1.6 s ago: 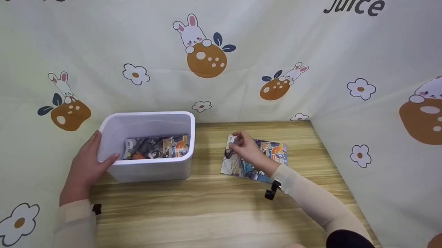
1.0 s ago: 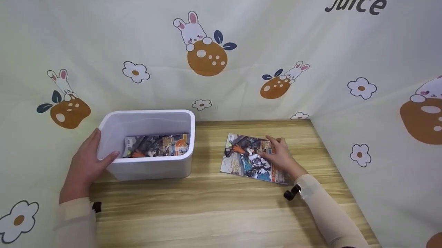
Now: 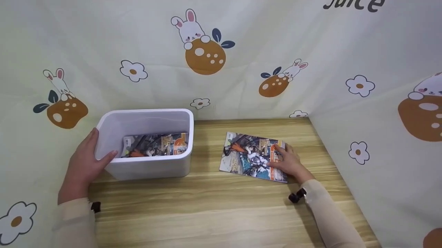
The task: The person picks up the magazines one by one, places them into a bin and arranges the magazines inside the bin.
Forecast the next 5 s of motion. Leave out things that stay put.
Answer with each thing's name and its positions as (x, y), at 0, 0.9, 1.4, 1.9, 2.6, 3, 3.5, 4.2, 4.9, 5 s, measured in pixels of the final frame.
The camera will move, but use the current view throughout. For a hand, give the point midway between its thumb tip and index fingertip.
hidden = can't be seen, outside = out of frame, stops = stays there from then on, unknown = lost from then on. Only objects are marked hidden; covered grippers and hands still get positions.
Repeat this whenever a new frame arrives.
magazine with colorful illustrated cover: (253, 156) (252, 158) (252, 159) (251, 158) (251, 158) (252, 157) (251, 155) (249, 151) (249, 140) (249, 138)
right hand: (269, 156) (265, 155) (264, 156) (266, 155) (266, 156) (265, 155) (264, 149) (264, 145) (266, 136) (266, 135)

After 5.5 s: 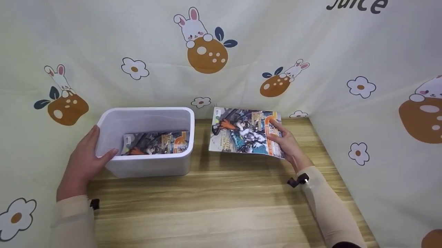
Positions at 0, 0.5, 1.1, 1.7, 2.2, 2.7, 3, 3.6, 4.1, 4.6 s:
magazine with colorful illustrated cover: (247, 132) (239, 126) (225, 122) (210, 122) (197, 122) (183, 124) (175, 126) (161, 131) (151, 131) (147, 132)
right hand: (266, 129) (260, 122) (246, 117) (232, 115) (220, 115) (204, 116) (196, 116) (180, 121) (167, 121) (163, 120)

